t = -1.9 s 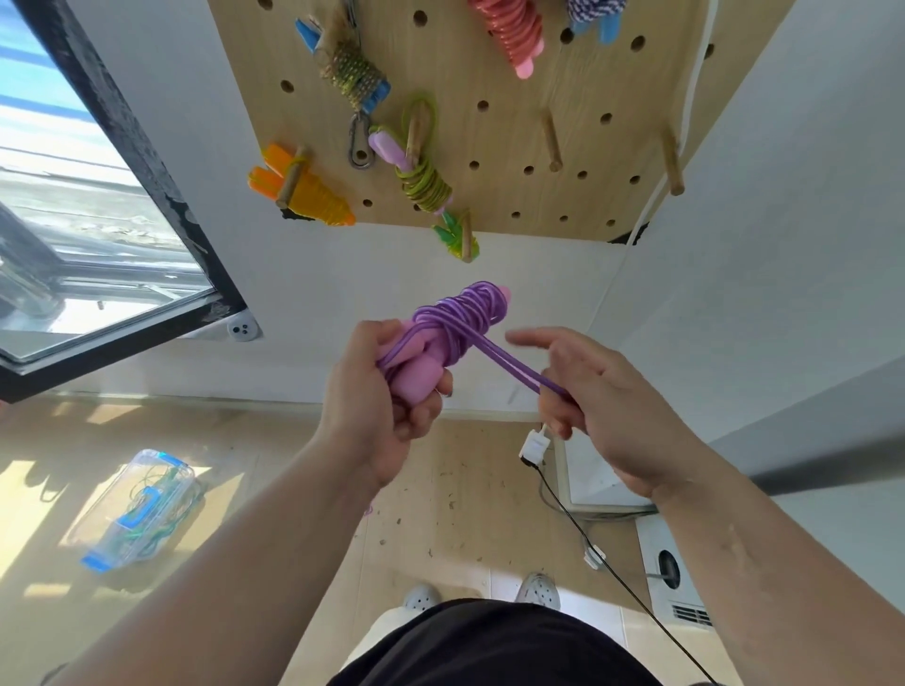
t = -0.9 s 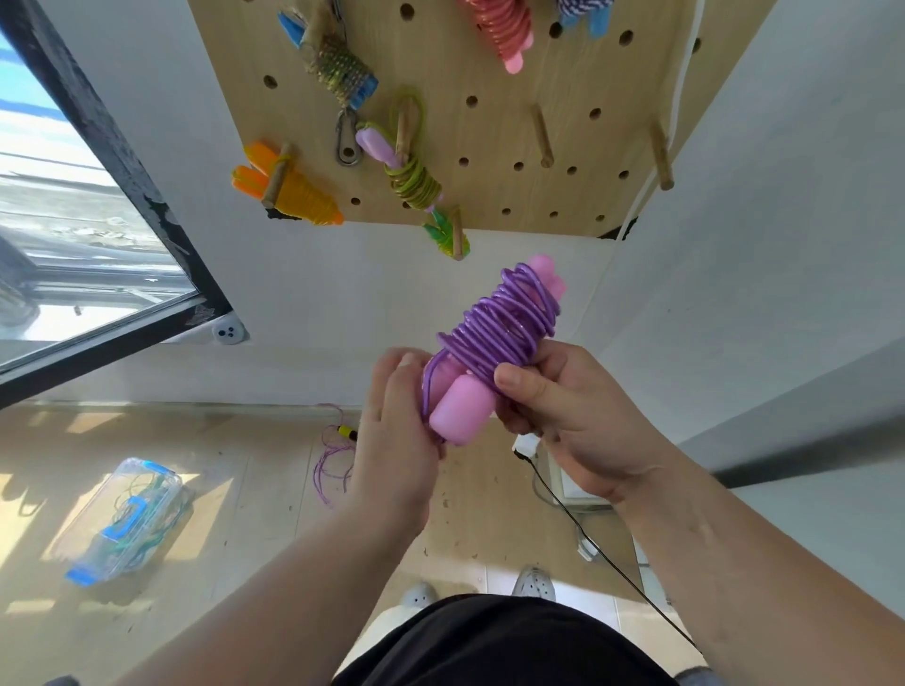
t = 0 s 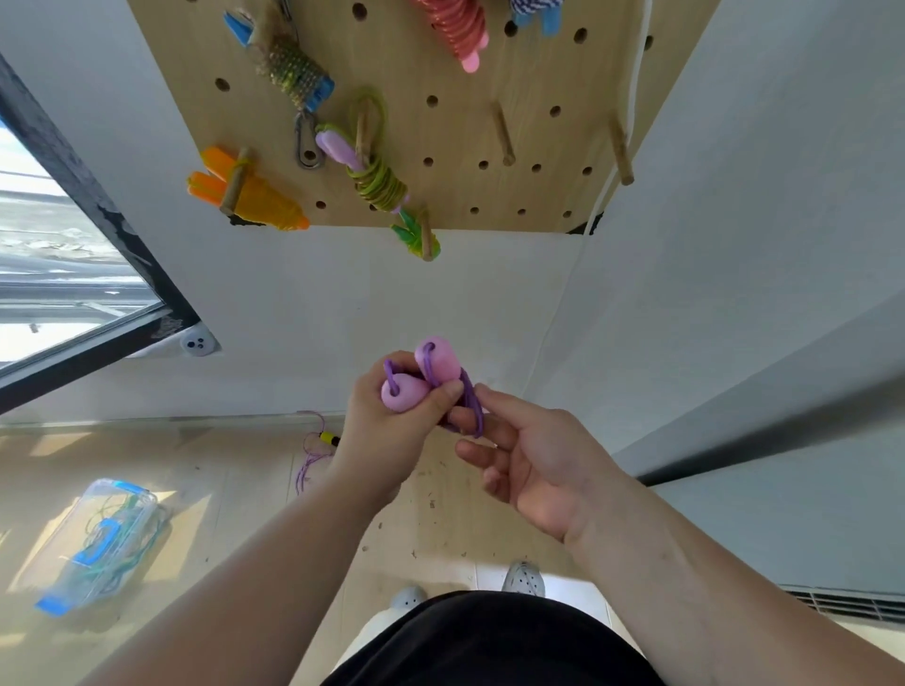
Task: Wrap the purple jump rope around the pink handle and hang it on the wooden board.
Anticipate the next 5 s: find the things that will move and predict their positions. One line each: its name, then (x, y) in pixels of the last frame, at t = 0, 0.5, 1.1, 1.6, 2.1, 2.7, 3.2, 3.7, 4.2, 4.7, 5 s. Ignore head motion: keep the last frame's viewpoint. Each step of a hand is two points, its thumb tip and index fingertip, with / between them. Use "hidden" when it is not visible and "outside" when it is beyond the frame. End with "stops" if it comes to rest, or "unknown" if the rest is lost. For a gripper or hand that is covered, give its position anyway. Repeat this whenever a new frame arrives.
purple jump rope with pink handles: (427, 382) (433, 462) (434, 485) (430, 501) (411, 470) (436, 468) (431, 471) (459, 441) (442, 403) (443, 466) (416, 437)
left hand: (453, 381)/(439, 382) (458, 414)/(457, 422) (473, 443)/(459, 438) (454, 467)/(463, 448) (425, 422)/(430, 424) (465, 456)/(460, 363) (440, 409)/(435, 422) (461, 371)/(464, 386) (418, 327)/(455, 343) (402, 356)/(451, 385) (412, 376)/(423, 364)
right hand: (470, 387)/(457, 403) (461, 430)/(448, 437) (456, 419)/(473, 399) (466, 410)/(463, 425) (450, 396)/(435, 379) (465, 392)/(465, 399) (454, 407)/(456, 414) (458, 414)/(469, 412) (455, 401)/(458, 364) (434, 429)/(462, 437) (437, 392)/(440, 396)

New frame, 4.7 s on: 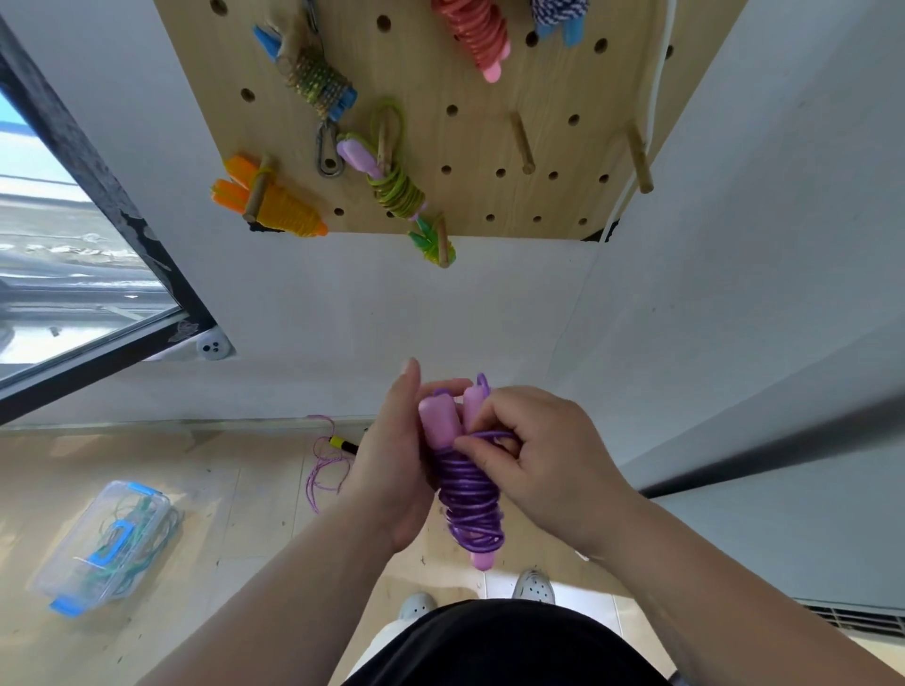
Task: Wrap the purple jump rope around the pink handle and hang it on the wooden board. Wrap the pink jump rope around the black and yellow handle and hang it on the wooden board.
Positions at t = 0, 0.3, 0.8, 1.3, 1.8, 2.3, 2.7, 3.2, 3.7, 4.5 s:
purple jump rope with pink handles: (465, 474) (439, 445) (487, 377) (536, 268) (516, 213) (508, 173) (503, 163) stops
left hand: (425, 363)/(472, 392) (435, 383)/(445, 371) (463, 357)/(447, 323) (528, 226)/(519, 230) (504, 167)/(506, 172) (506, 127)/(504, 131) (493, 161)/(472, 132) (313, 339)/(308, 329) (254, 450)/(245, 435) (326, 475)/(324, 458)
right hand: (458, 436)/(486, 445) (461, 399)/(463, 403) (518, 340)/(522, 345) (540, 211)/(544, 206) (536, 155)/(538, 142) (521, 123)/(531, 120) (550, 159)/(549, 151) (426, 318)/(436, 308) (315, 436)/(326, 429) (351, 457)/(356, 452)

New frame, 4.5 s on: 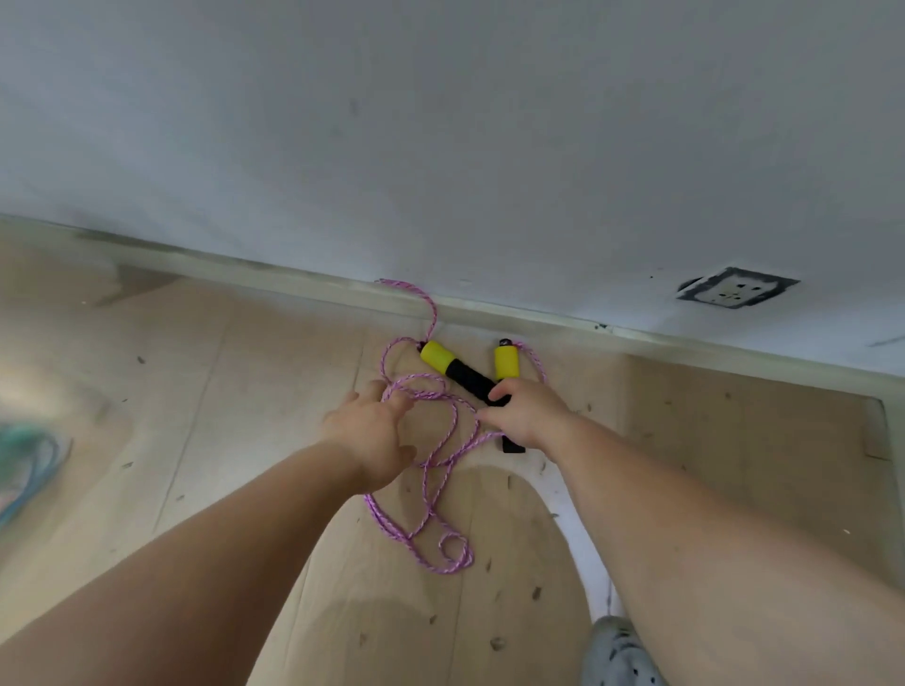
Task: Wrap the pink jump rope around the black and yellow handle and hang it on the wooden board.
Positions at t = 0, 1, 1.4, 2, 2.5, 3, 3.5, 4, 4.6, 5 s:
pink jump rope with black and yellow handles: (474, 393) (464, 476) (499, 595) hidden hidden hidden hidden hidden hidden hidden
left hand: (416, 445)/(411, 395) (470, 468)/(463, 469) (529, 630)/(530, 478) unknown
right hand: (479, 407)/(486, 395) (459, 537)/(448, 512) outside unknown

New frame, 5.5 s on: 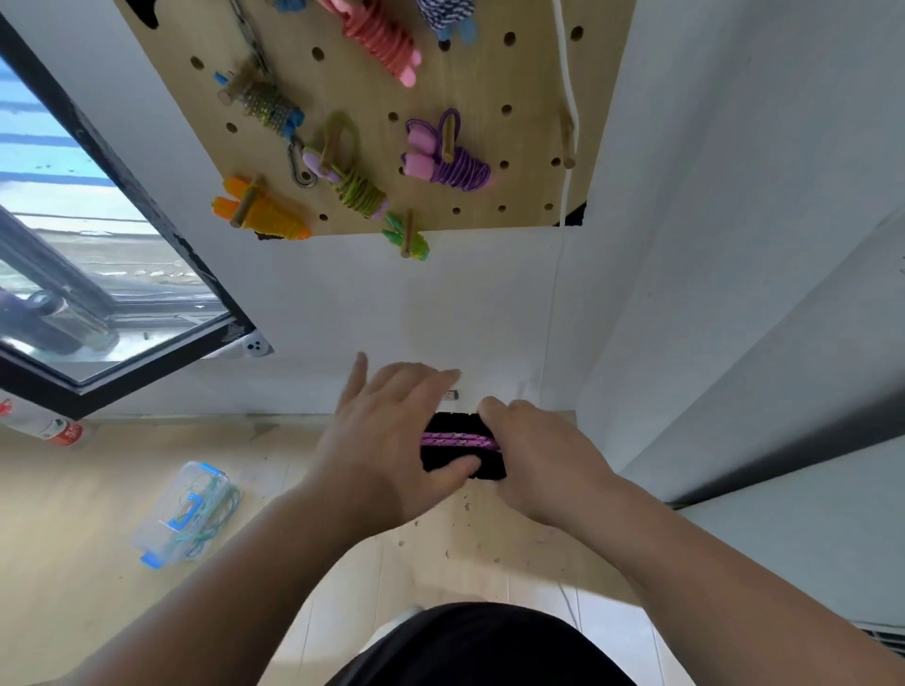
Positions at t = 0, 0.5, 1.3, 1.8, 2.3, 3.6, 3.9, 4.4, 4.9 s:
pink jump rope with black and yellow handles: (445, 444) (460, 432) (501, 530) (453, 423) (487, 468) (497, 485) (508, 518) (465, 423) (525, 520)
left hand: (479, 452)/(451, 357) (442, 447)/(443, 418) (473, 551)/(489, 524) (435, 446)/(428, 427) (481, 525)/(478, 487) (484, 532)/(481, 498) (480, 515)/(493, 489) (467, 453)/(448, 436) (518, 577)/(531, 543)
right hand: (492, 459)/(486, 429) (502, 458)/(518, 410) (576, 449)/(565, 460) (524, 454)/(539, 480) (560, 452)/(567, 482) (539, 450)/(558, 470) (507, 451)/(536, 446) (526, 446)/(510, 444) (562, 480)/(562, 485)

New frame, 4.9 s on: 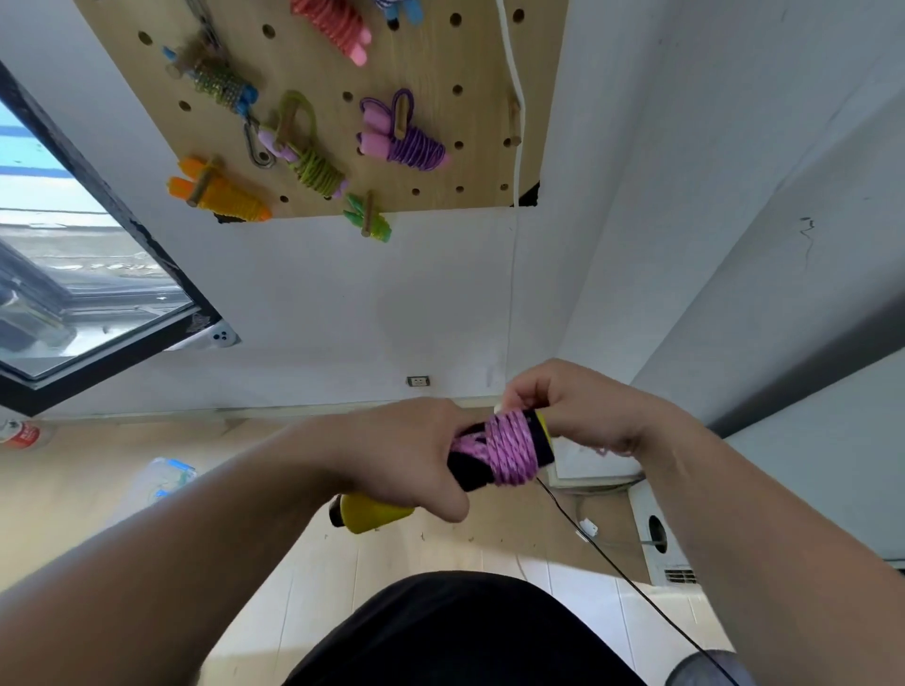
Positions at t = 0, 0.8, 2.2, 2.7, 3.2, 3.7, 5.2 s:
pink jump rope with black and yellow handles: (470, 460) (433, 382) (459, 331) (472, 342) (480, 323) (461, 305) (460, 331)
left hand: (459, 506)/(469, 472) (439, 412)/(421, 388) (446, 397)/(428, 330) (451, 390)/(452, 369) (484, 400)/(455, 316) (460, 371)/(437, 306) (465, 382)/(465, 341)
right hand: (506, 427)/(507, 432) (465, 386)/(454, 392) (500, 324)/(485, 339) (505, 341)/(508, 346) (503, 321)/(521, 348) (505, 314)/(480, 311) (509, 328)/(510, 319)

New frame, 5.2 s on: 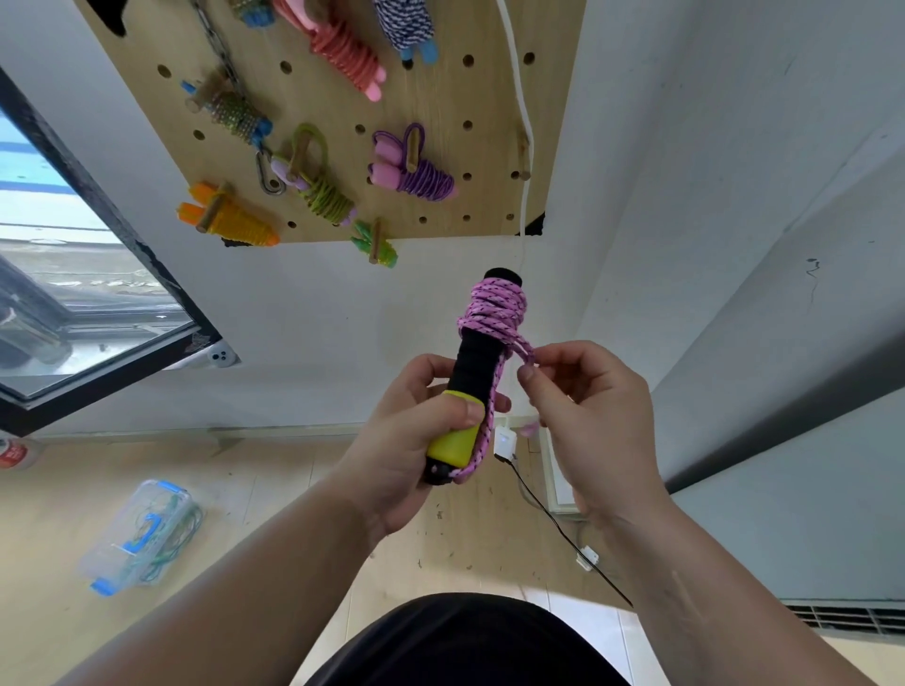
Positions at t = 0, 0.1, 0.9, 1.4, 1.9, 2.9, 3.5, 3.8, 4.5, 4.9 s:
pink jump rope with black and yellow handles: (477, 371) (471, 374) (439, 368) (471, 384) (481, 355) (464, 382) (451, 375) (441, 380) (426, 381) (431, 398)
left hand: (485, 426)/(480, 379) (476, 420)/(470, 380) (448, 406)/(434, 375) (452, 382)/(517, 397) (513, 393)/(492, 345) (436, 403)/(497, 400) (418, 378)/(499, 389) (398, 390)/(427, 366) (441, 415)/(421, 356) (449, 438)/(431, 377)
right hand: (526, 367)/(527, 360) (521, 368)/(516, 353) (530, 382)/(528, 420) (518, 356)/(511, 394) (515, 337)/(493, 370) (494, 368)/(499, 386) (483, 367)/(476, 348) (463, 370)/(452, 357) (425, 382)/(431, 353) (433, 398)/(438, 365)

